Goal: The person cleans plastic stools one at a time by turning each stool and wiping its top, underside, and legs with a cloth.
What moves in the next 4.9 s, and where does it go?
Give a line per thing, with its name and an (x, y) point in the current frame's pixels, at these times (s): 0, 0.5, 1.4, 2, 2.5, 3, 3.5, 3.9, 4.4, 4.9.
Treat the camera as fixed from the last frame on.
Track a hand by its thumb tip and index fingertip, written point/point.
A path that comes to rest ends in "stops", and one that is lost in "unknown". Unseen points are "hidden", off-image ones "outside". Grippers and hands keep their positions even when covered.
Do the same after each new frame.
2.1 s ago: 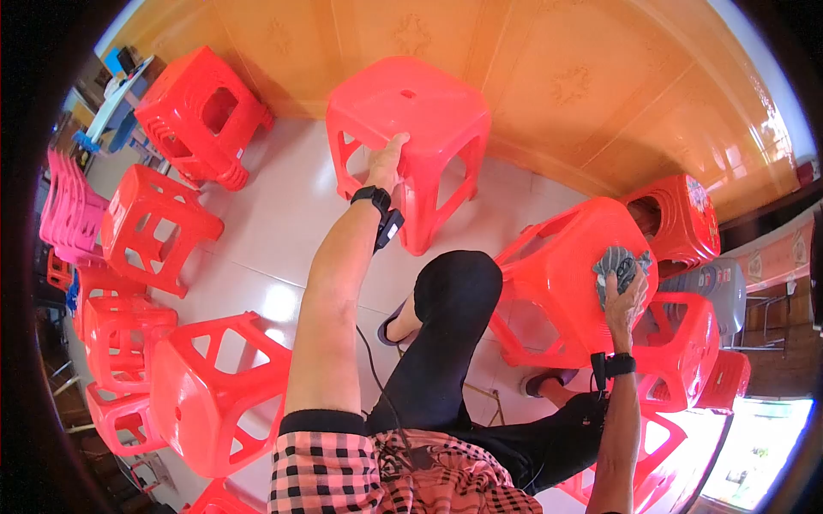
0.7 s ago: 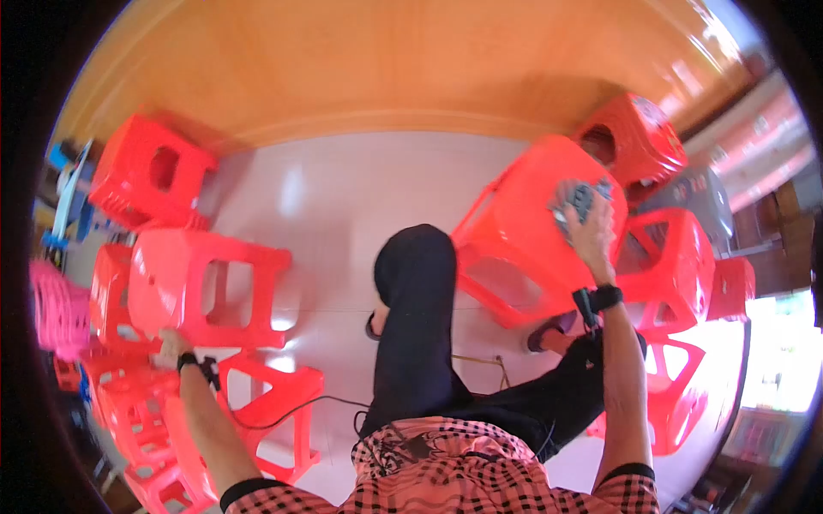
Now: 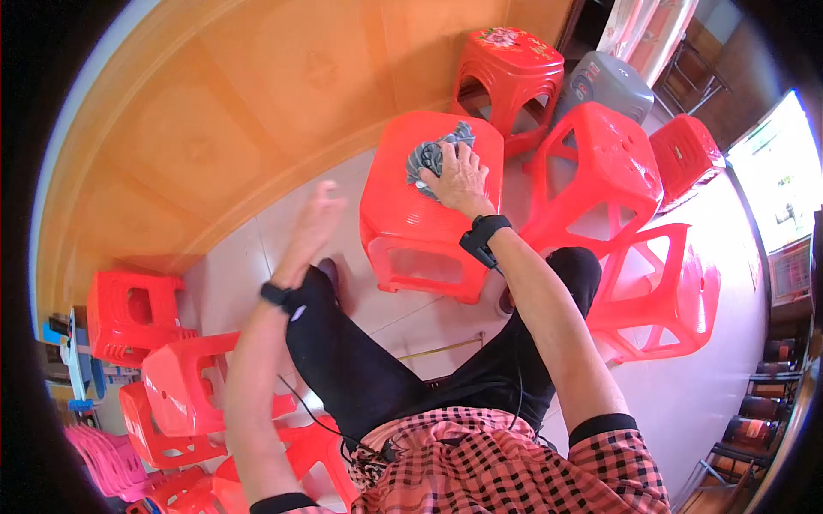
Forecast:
red plastic stool: (428, 199) (436, 191) (433, 181) (432, 186) (434, 182) (432, 185) (433, 187) (432, 182) (435, 188) (432, 182)
gray striped cloth: (437, 157) (429, 168) (465, 126) (439, 186) (393, 166) (438, 121) (419, 147) (402, 233) (452, 171) (434, 175)
left hand: (338, 197)/(329, 182) (383, 171)/(372, 176) (380, 170)/(373, 172) (379, 169)/(371, 173) (369, 170)/(377, 176) (376, 171)/(372, 173) (364, 169)/(369, 171) (363, 169)/(370, 175) (368, 170)/(372, 175) (369, 165)/(370, 173)
right hand: (423, 172)/(443, 143) (413, 171)/(441, 146) (458, 112)/(476, 101) (430, 194)/(445, 172) (385, 156)/(394, 136) (421, 107)/(441, 98) (400, 155)/(418, 136) (404, 243)/(407, 222) (494, 120)/(500, 110) (437, 179)/(443, 152)

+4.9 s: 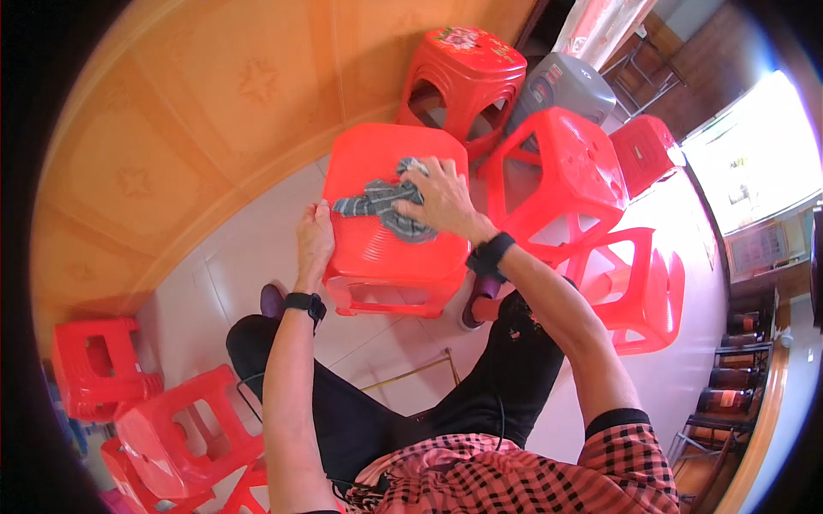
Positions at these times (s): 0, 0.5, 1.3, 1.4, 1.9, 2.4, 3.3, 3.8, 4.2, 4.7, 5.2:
red plastic stool: (393, 213) (394, 214) (395, 216) (395, 217) (393, 219) (389, 218) (397, 213) (411, 213) (405, 208) (409, 217) (408, 221)
gray striped cloth: (396, 206) (398, 246) (454, 191) (459, 218) (434, 266) (375, 259) (381, 279) (430, 207) (435, 123) (472, 190) (471, 266)
left hand: (321, 198)/(322, 203) (323, 198)/(326, 205) (334, 196)/(325, 204) (335, 197)/(326, 205) (330, 195)/(324, 205) (311, 236)/(326, 238) (312, 244)/(312, 240) (398, 240)/(384, 209) (413, 254)/(394, 216) (405, 243)/(393, 213) (404, 240)/(396, 214)
right hand: (400, 211)/(406, 179) (411, 248)/(405, 221) (457, 198)/(472, 175) (461, 227)/(479, 207) (440, 283)/(451, 253) (380, 275)/(380, 245) (401, 291)/(392, 268) (439, 207)/(442, 183) (436, 120)/(448, 113) (474, 189)/(487, 191) (463, 282)/(495, 266)

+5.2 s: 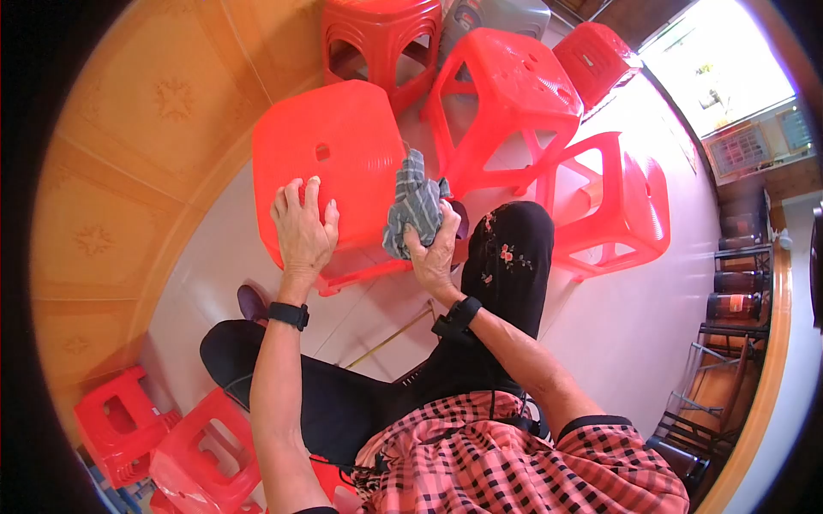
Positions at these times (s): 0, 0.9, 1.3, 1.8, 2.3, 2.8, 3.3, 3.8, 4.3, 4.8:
red plastic stool: (331, 180) (333, 183) (335, 177) (324, 199) (313, 181) (305, 190) (288, 186) (292, 171) (314, 179) (314, 180)
gray striped cloth: (414, 208) (386, 273) (369, 269) (367, 260) (343, 206) (355, 100) (264, 230) (362, 287) (341, 91) (405, 160)
left hand: (331, 201)/(315, 177) (277, 261)/(263, 245) (256, 222)/(272, 212) (242, 254)/(261, 235) (232, 209)/(259, 198) (240, 201)/(260, 197) (227, 201)/(252, 194) (229, 196)/(248, 185) (258, 197)/(257, 187) (252, 198)/(256, 186)
right hand: (409, 227)/(439, 201) (382, 262)/(379, 266) (373, 251)/(359, 254) (364, 254)/(356, 246) (339, 187)/(343, 175) (345, 93)/(367, 76) (287, 241)/(269, 207) (369, 284)/(358, 257) (354, 98)/(348, 68) (400, 156)/(421, 134)

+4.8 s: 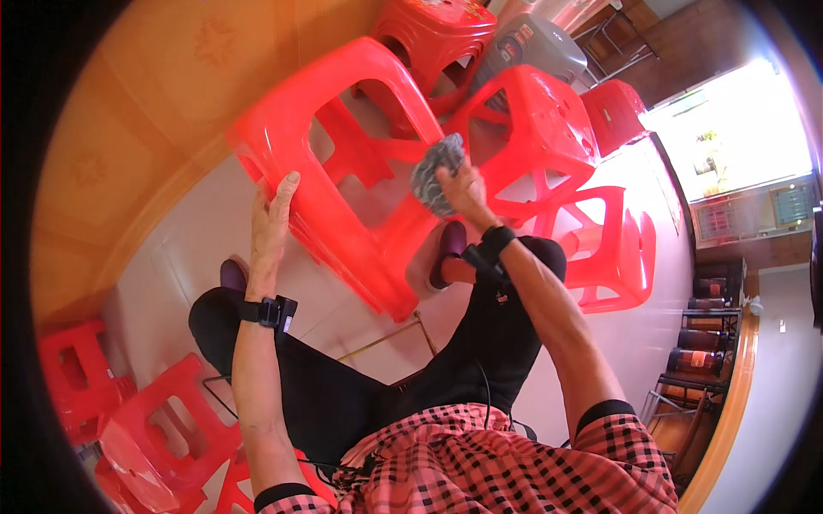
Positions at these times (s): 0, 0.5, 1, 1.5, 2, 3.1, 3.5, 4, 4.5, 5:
red plastic stool: (350, 170) (355, 156) (360, 160) (344, 163) (340, 173) (331, 181) (329, 167) (310, 154) (283, 159) (326, 163)
gray striped cloth: (437, 173) (363, 315) (410, 108) (477, 192) (431, 189) (293, 245) (386, 327) (347, 219) (390, 228) (403, 239)
left hand: (290, 170)/(288, 159) (284, 167)/(282, 157) (288, 167)/(285, 160) (270, 158)/(272, 157) (274, 163)/(272, 159) (257, 163)/(278, 161) (258, 161)/(284, 155) (251, 162)/(282, 149) (332, 152)/(330, 142) (373, 179)/(355, 149)
right hand: (435, 169)/(457, 152) (367, 304)/(366, 276) (422, 116)/(431, 96) (480, 177)/(493, 176) (432, 183)/(437, 175) (324, 267)/(310, 251) (394, 317)/(379, 295) (356, 243)/(373, 182) (398, 218)/(399, 185) (406, 218)/(404, 184)

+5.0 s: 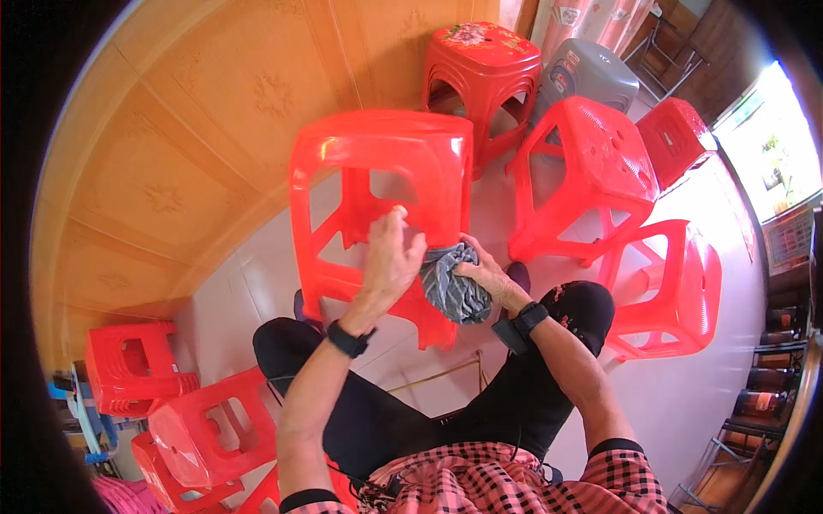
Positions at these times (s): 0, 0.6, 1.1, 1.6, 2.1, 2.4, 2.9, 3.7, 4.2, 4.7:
red plastic stool: (382, 212) (434, 229) (407, 240) (390, 241) (393, 236) (393, 237) (392, 239) (404, 242) stops
gray striped cloth: (454, 283) (457, 260) (439, 306) (368, 205) (338, 227) (374, 312) (377, 170) (382, 297) (478, 275) (405, 297)
left hand: (418, 230)/(402, 202) (403, 263)/(383, 217) (348, 312)/(339, 263) (361, 318)/(337, 275) (361, 317)/(333, 275) (359, 316)/(334, 273) (360, 273)/(339, 261) (354, 268)/(342, 261) stops
right hand: (455, 264)/(456, 230) (463, 247)/(466, 236) (437, 287)/(432, 285) (364, 188)/(366, 184) (339, 244)/(344, 221) (367, 321)/(369, 301) (370, 163)/(385, 164) (385, 317)/(386, 293) (478, 280)/(484, 258) (400, 296)/(407, 273)

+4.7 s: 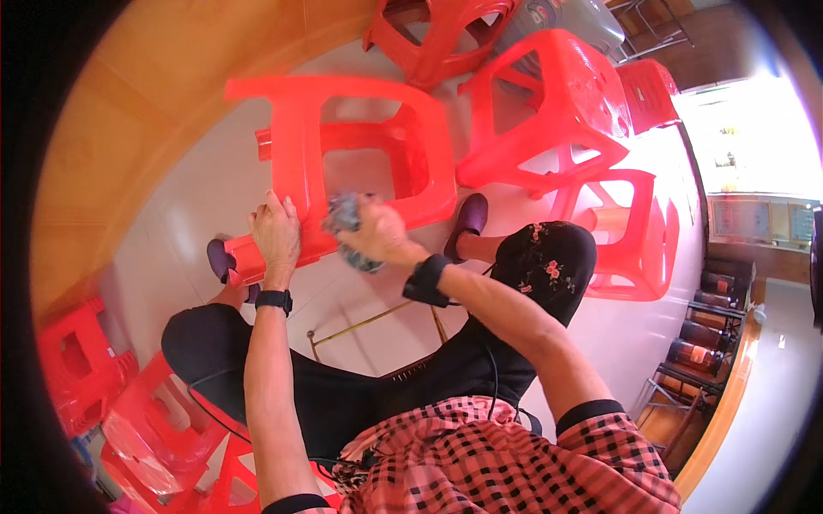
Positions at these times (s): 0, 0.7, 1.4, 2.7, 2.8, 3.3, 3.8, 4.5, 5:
red plastic stool: (347, 161) (341, 164) (318, 179) (309, 186) (300, 183) stops
gray striped cloth: (350, 229) (435, 170) (378, 277) (383, 257) (381, 202) (304, 88) (429, 202) (275, 64) (361, 143)
left hand: (287, 195)/(273, 190) (286, 195)/(271, 189) (291, 186)/(280, 162) (342, 256)/(332, 244) (347, 257)/(332, 250) stops
right hand: (344, 228)/(352, 199) (437, 159)/(448, 152) (374, 258)/(380, 241) (374, 243)/(379, 239) (371, 188)/(376, 187) (305, 90)/(318, 65) (430, 200)/(430, 173) (280, 68)/(280, 47) (381, 164)/(376, 131)

